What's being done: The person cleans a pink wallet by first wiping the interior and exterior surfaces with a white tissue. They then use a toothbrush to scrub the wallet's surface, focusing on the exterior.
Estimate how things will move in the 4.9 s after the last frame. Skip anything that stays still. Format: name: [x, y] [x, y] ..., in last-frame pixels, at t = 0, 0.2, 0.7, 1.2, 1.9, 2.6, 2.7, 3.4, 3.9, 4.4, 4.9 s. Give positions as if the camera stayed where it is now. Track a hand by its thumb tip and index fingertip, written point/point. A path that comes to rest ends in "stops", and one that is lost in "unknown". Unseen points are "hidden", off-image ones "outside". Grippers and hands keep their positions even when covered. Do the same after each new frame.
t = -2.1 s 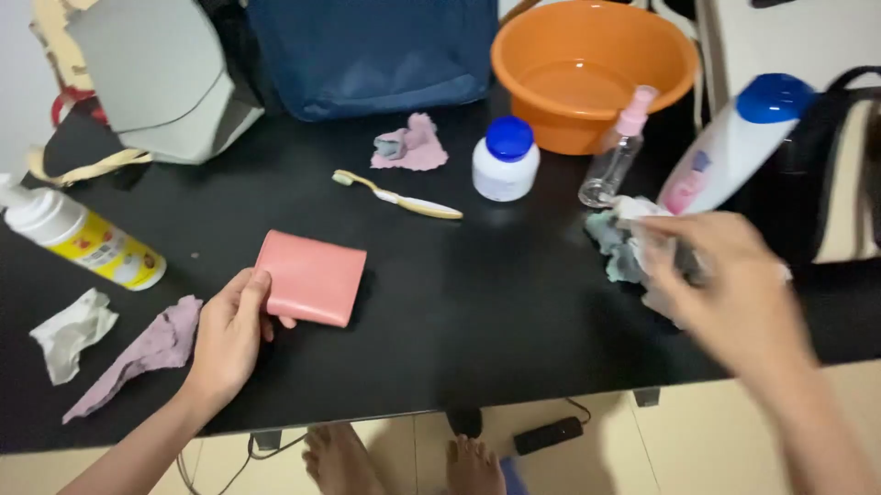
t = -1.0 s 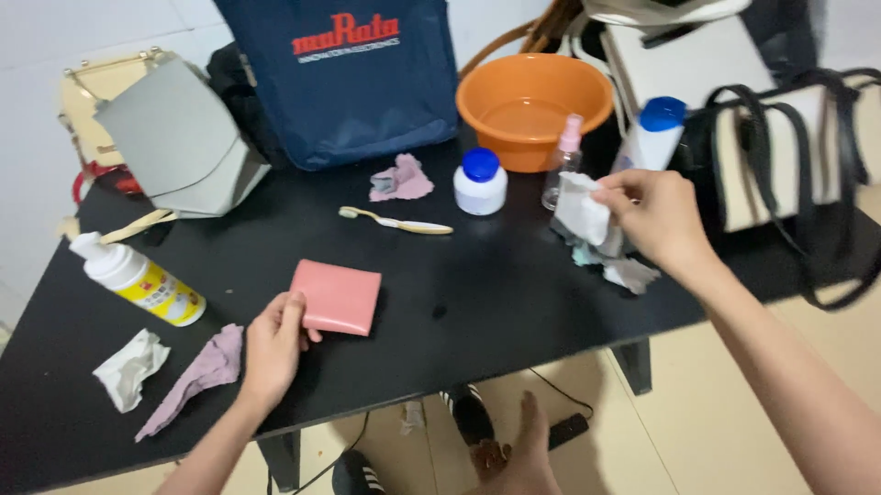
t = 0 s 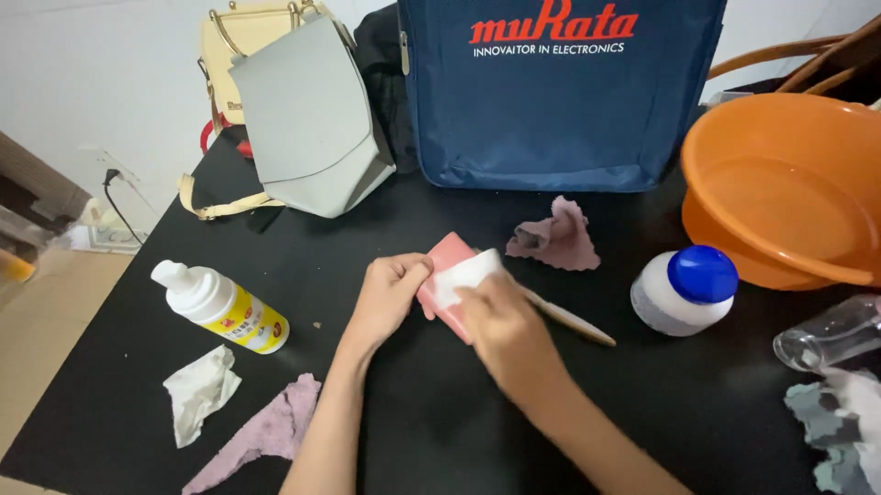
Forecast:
pink wallet: [449, 282] [454, 286] [461, 275] [430, 249] [429, 268] [431, 275] [439, 278] [467, 333] [475, 333] stops
white folded tissue: [465, 275] [471, 245] [488, 299] [492, 237] [491, 261] [482, 273] [483, 276] [465, 282] [494, 269] stops
left hand: [426, 272]/[442, 282] [425, 268]/[440, 287] [424, 266]/[440, 279] [389, 253]/[400, 232] [432, 306]/[411, 231] [375, 240]/[398, 248] [381, 246]/[395, 270] [434, 265]/[439, 300] [435, 268]/[440, 303] stops
right hand: [461, 301]/[454, 295] [477, 263]/[471, 271] [487, 324]/[480, 322] [516, 250]/[507, 234] [513, 280]/[510, 263] [503, 287]/[496, 268] [504, 286]/[497, 266] [467, 310]/[462, 299] [493, 294]/[492, 290] [498, 296]/[498, 287] [500, 295]/[493, 286]

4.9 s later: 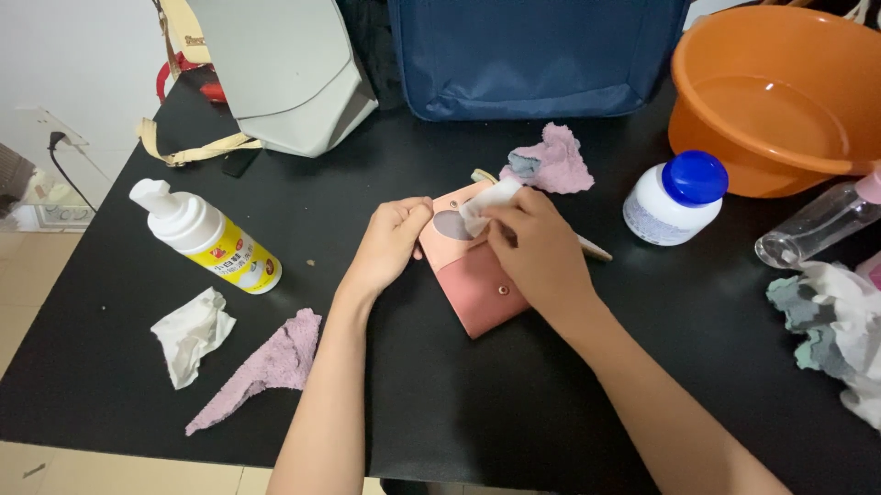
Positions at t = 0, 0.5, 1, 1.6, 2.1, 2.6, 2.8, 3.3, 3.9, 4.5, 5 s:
pink wallet: [469, 267] [463, 269] [453, 246] [453, 246] [466, 234] [426, 216] [428, 217] [495, 264] [491, 274] [527, 274] [509, 277]
white folded tissue: [487, 205] [461, 223] [463, 200] [430, 251] [435, 274] [443, 272] [448, 258] [529, 181] [482, 184] [447, 234] [506, 177]
left hand: [428, 211]/[433, 238] [427, 210]/[430, 231] [410, 186]/[399, 227] [419, 202]/[405, 234] [428, 203]/[419, 231] [337, 170]/[349, 208] [339, 169]/[349, 208] [420, 189]/[423, 223] [426, 190]/[408, 234] [443, 196]/[440, 239] [441, 193]/[434, 241]
right hand: [492, 225]/[485, 218] [474, 244]/[465, 243] [478, 223]/[465, 219] [450, 266]/[447, 263] [460, 263]/[451, 255] [464, 266]/[465, 277] [467, 246]/[466, 259] [536, 202]/[528, 197] [492, 208]/[480, 178] [488, 219]/[477, 197] [511, 201]/[502, 184]

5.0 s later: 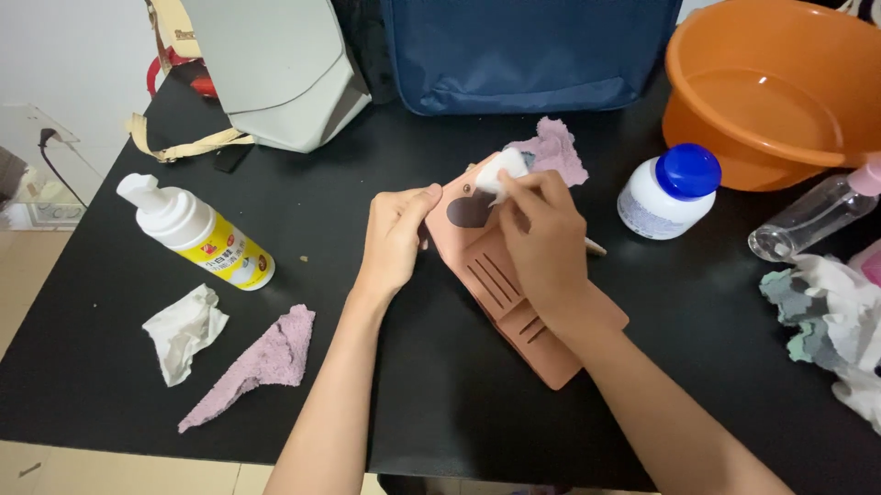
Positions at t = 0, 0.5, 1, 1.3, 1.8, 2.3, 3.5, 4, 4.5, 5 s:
pink wallet: [504, 272] [501, 274] [500, 279] [499, 279] [452, 192] [454, 213] [435, 198] [440, 214] [439, 195] [437, 215]
white folded tissue: [501, 172] [502, 177] [487, 206] [486, 203] [457, 211] [493, 186] [440, 225] [484, 196] [437, 232] [470, 167]
left hand: [435, 188]/[428, 237] [435, 188]/[424, 236] [433, 196]/[419, 240] [450, 239]/[429, 247] [411, 192]/[402, 213] [412, 184]/[413, 200] [395, 175]/[393, 190] [394, 173]/[394, 190] [393, 169]/[394, 189] [406, 172]/[404, 193]
right hand: [506, 196]/[497, 179] [508, 201]/[499, 190] [496, 225]/[490, 220] [498, 221]/[491, 213] [465, 238]/[455, 237] [499, 208]/[491, 189] [455, 242]/[442, 239] [493, 218]/[477, 209] [451, 251]/[423, 240] [454, 234]/[454, 175]

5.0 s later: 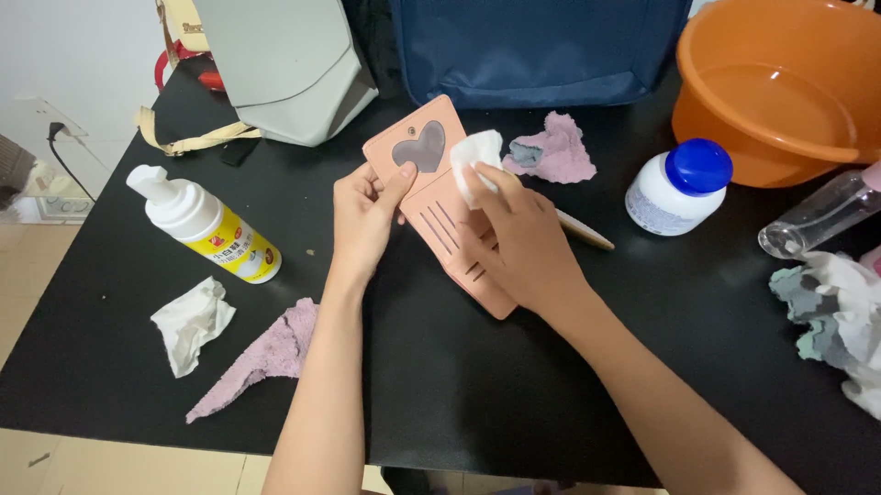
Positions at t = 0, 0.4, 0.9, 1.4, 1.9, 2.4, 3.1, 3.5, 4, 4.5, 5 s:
pink wallet: [443, 210] [443, 209] [450, 192] [434, 211] [411, 174] [406, 183] [397, 176] stops
white folded tissue: [476, 162] [486, 191] [427, 216] [464, 169] [432, 216] [447, 203] [418, 237] [472, 195] [418, 242] [462, 200] [405, 234]
left hand: [412, 167]/[411, 188] [409, 165]/[410, 186] [403, 164]/[402, 185] [406, 163]/[404, 188] [358, 145]/[363, 171] [360, 143]/[362, 150] [344, 146]/[341, 135] [347, 147]/[340, 133] [347, 146]/[343, 140] [349, 144]/[347, 148] [352, 142]/[349, 155]
right hand: [460, 230]/[460, 170] [463, 224]/[479, 221] [435, 262]/[419, 232] [463, 232]/[453, 187] [437, 264]/[425, 237] [444, 261]/[452, 246] [421, 283]/[419, 259] [461, 235]/[468, 220] [425, 276]/[425, 269] [449, 244]/[460, 225] [418, 274]/[408, 248]

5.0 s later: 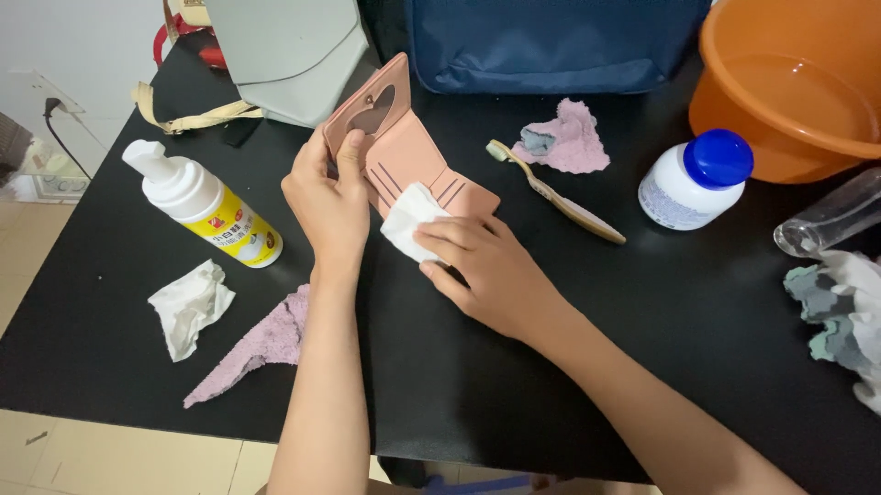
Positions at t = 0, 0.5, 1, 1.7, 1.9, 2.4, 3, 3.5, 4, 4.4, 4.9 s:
pink wallet: [405, 161] [403, 164] [404, 164] [403, 164] [404, 164] [403, 162] [368, 139] [447, 183] [453, 284] [455, 288] [440, 255]
white folded tissue: [412, 221] [471, 184] [419, 230] [468, 183] [451, 206] [423, 240] [482, 192] [528, 153] [523, 168] [517, 172] [510, 167]
left hand: [360, 124]/[356, 138] [363, 124]/[356, 128] [363, 124]/[354, 120] [361, 123]/[354, 127] [359, 121]/[352, 129] [358, 126]/[340, 110] [299, 114]/[291, 99] [403, 196]/[445, 188] [400, 383]/[467, 338] [373, 369]/[398, 316] [447, 339]/[432, 295]
right hand: [424, 263]/[414, 236] [462, 230]/[470, 208] [427, 267]/[424, 249] [453, 231]/[467, 205] [449, 245]/[458, 236] [440, 268]/[444, 269] [481, 219]/[482, 218] [535, 174]/[538, 161] [530, 183]/[532, 169] [523, 184]/[524, 175] [516, 186]/[520, 173]

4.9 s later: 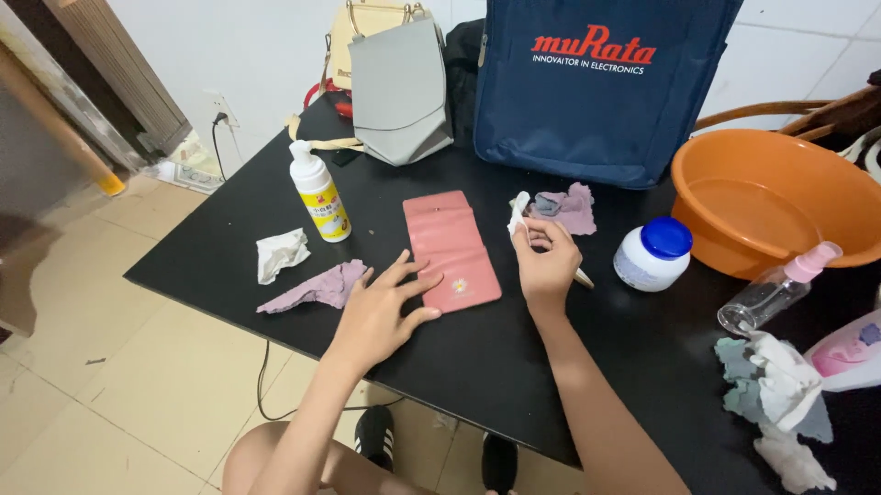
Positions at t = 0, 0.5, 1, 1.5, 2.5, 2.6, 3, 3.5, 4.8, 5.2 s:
pink wallet: [450, 250] [457, 214] [447, 211] stops
white folded tissue: [518, 212] [476, 235] [469, 234] [502, 234] [500, 234] stops
left hand: [441, 315]/[439, 284] [469, 278]/[437, 217] [465, 274]/[431, 219] [464, 278]/[434, 225] [462, 279]/[433, 224] [464, 279]/[433, 225] [464, 276]/[433, 223] [464, 277]/[432, 221] outside/[254, 494] outside/[259, 489]
right hand: [519, 226]/[524, 218] [472, 256]/[470, 250] [463, 260]/[457, 241] [481, 249]/[491, 240] [476, 251]/[489, 238] [475, 252]/[488, 238] [475, 251]/[488, 236] [474, 252]/[486, 238] [482, 251]/[485, 240] [482, 251]/[485, 240]

